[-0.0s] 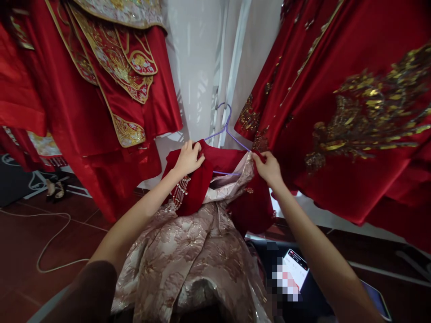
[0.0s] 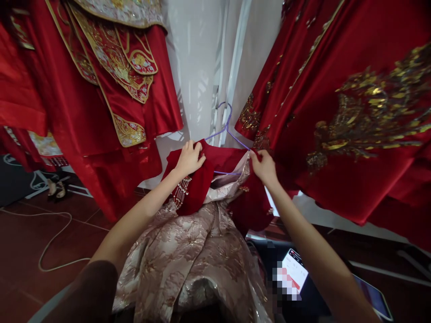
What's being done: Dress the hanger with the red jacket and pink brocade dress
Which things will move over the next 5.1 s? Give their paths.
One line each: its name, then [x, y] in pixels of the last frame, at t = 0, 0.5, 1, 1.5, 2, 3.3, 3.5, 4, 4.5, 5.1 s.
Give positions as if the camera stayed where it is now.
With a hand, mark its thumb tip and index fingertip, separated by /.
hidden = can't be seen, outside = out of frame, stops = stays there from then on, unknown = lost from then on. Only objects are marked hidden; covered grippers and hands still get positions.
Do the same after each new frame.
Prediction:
red velvet jacket: [210, 165] [211, 164] [214, 177] stops
left hand: [203, 156]/[201, 152] [200, 158]/[199, 156] [217, 161]/[215, 167] [214, 171]/[207, 165] [215, 177]/[211, 173] [215, 178]/[215, 173] [214, 175]/[213, 173] [213, 177]/[212, 172] [214, 175]/[215, 169] [214, 176]/[215, 173]
right hand: [249, 153]/[252, 158] [238, 156]/[244, 160] [220, 161]/[217, 166] [221, 168]/[219, 164] [220, 170]/[218, 168] [216, 171]/[217, 168] stops

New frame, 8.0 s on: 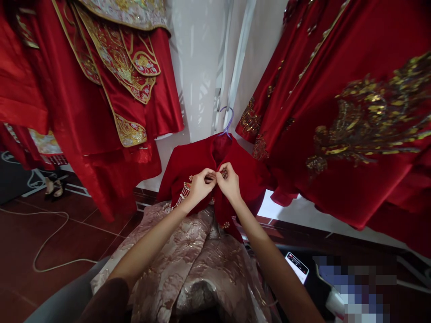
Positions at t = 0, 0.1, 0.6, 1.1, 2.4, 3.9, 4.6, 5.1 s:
left hand: [216, 181]/[218, 177] [217, 182]/[217, 176] [210, 183]/[211, 183] [214, 189]/[209, 176] [198, 182]/[196, 174] [193, 180]/[195, 180] [196, 186]/[197, 180] [196, 186]/[196, 184]
right hand: [219, 174]/[221, 172] [219, 174]/[221, 172] [217, 187]/[224, 181] [220, 194]/[221, 186] [224, 202]/[228, 192] [197, 183]/[194, 181] [199, 182]/[198, 180] [199, 182]/[198, 181]

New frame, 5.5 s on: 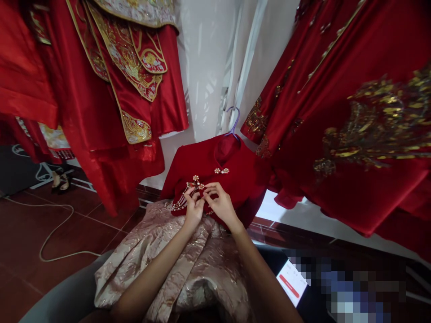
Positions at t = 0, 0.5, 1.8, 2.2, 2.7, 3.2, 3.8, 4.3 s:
left hand: [205, 197]/[196, 189] [210, 204]/[208, 199] [196, 195]/[195, 191] [194, 196]/[191, 189] [189, 191]/[187, 188] [195, 183]/[196, 176] [195, 183]/[196, 179] [199, 183]/[199, 176]
right hand: [206, 194]/[206, 188] [212, 209]/[212, 200] [214, 214]/[216, 205] [214, 214]/[216, 206] [214, 213]/[216, 205] [214, 212]/[216, 205] stops

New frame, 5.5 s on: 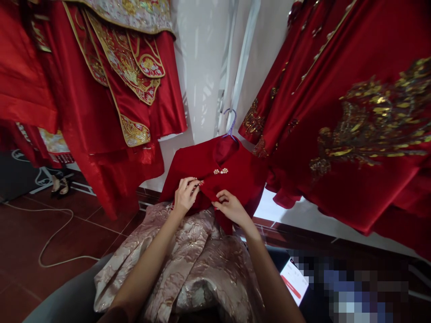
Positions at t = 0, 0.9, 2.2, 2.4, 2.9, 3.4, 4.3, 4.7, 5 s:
left hand: [198, 188]/[200, 182] [197, 187]/[202, 183] [198, 187]/[199, 184] [198, 187]/[197, 183] [191, 190]/[192, 188] [198, 205]/[190, 196] [180, 193]/[184, 196] [188, 205]/[194, 202] [192, 206]/[191, 203]

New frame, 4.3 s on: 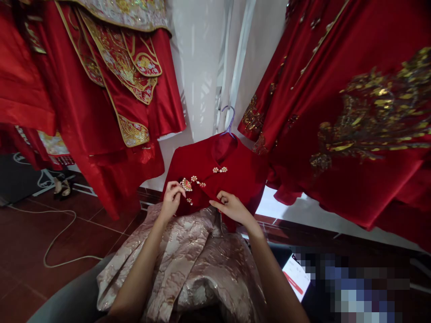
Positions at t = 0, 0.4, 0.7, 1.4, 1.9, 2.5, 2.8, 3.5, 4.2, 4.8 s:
left hand: [180, 193]/[184, 195] [189, 204]/[194, 201] [192, 205]/[192, 201] [188, 202]/[186, 200] [192, 202]/[193, 198] [194, 202]/[195, 198] [195, 203]/[195, 198] [195, 205]/[196, 201] [194, 206]/[195, 198] [193, 206]/[194, 204]
right hand: [211, 203]/[219, 204] [211, 201]/[219, 205] [211, 199]/[219, 205] [208, 205]/[214, 202] [197, 200]/[198, 197] [197, 200]/[195, 199] [198, 199]/[195, 198] [197, 201]/[195, 200] [204, 198]/[203, 193] [200, 204]/[199, 198]

